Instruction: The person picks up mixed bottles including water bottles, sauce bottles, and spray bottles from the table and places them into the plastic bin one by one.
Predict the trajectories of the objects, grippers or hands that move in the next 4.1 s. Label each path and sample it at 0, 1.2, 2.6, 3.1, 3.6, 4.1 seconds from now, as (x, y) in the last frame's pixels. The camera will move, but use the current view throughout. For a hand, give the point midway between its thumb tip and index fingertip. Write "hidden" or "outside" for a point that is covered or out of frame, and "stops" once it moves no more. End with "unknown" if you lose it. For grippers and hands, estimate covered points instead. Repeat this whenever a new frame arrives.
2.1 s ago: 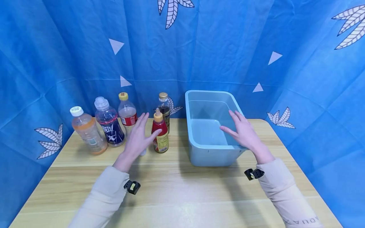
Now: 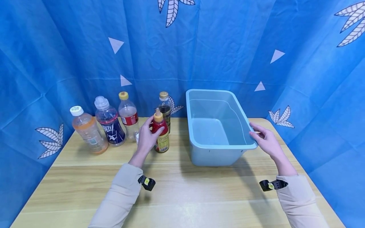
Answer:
red squeeze sauce bottle with orange nozzle: (161, 134) (162, 131) (179, 106) (185, 99) (189, 101) hidden
left hand: (156, 120) (158, 117) (177, 88) (184, 81) (188, 83) unknown

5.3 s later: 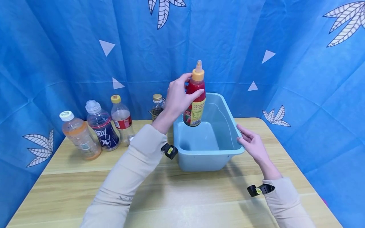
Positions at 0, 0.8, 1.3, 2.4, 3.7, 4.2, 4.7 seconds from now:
red squeeze sauce bottle with orange nozzle: (195, 100) (203, 95) (200, 99) (201, 110) (203, 113) (204, 115) (205, 116)
left hand: (196, 81) (205, 77) (201, 81) (201, 94) (203, 100) (204, 102) (204, 103)
right hand: (236, 132) (233, 134) (232, 135) (227, 137) (222, 143) stops

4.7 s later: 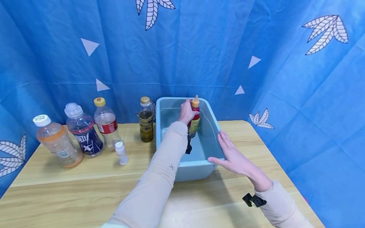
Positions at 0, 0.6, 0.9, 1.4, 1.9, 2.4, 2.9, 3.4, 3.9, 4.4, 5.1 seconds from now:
left hand: (194, 106) (193, 107) (193, 107) (194, 102) (195, 94) (194, 93) (183, 93) (171, 96) (158, 99) (147, 100) (142, 100)

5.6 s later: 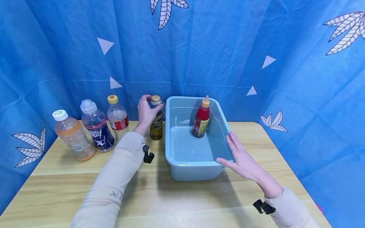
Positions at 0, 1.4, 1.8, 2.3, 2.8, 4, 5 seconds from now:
glass oil bottle with gold cap: (156, 120) (156, 121) (156, 120) (155, 119) (151, 117) (151, 114) (157, 105)
left hand: (153, 100) (153, 100) (153, 99) (153, 97) (149, 93) (150, 83) (162, 65)

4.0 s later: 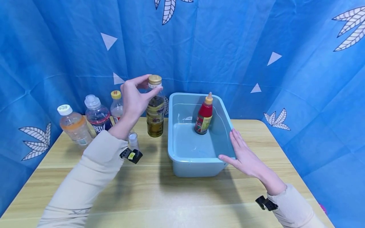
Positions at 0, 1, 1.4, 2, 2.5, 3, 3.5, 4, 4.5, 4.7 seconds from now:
glass oil bottle with gold cap: (155, 110) (164, 99) (175, 98) (188, 102) (194, 107) (198, 113) (200, 117) (202, 120) stops
left hand: (154, 79) (166, 61) (179, 60) (193, 68) (200, 77) (205, 85) (206, 92) (207, 97) (209, 100) (209, 101)

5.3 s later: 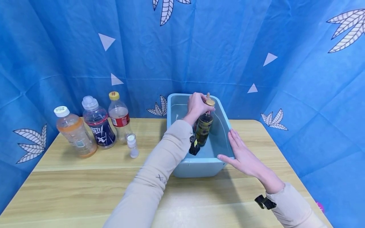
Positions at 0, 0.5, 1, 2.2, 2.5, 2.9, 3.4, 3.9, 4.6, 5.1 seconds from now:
left hand: (209, 104) (209, 106) (210, 106) (212, 100) (211, 96) (207, 93) (198, 97) (182, 107) (165, 123) (155, 133)

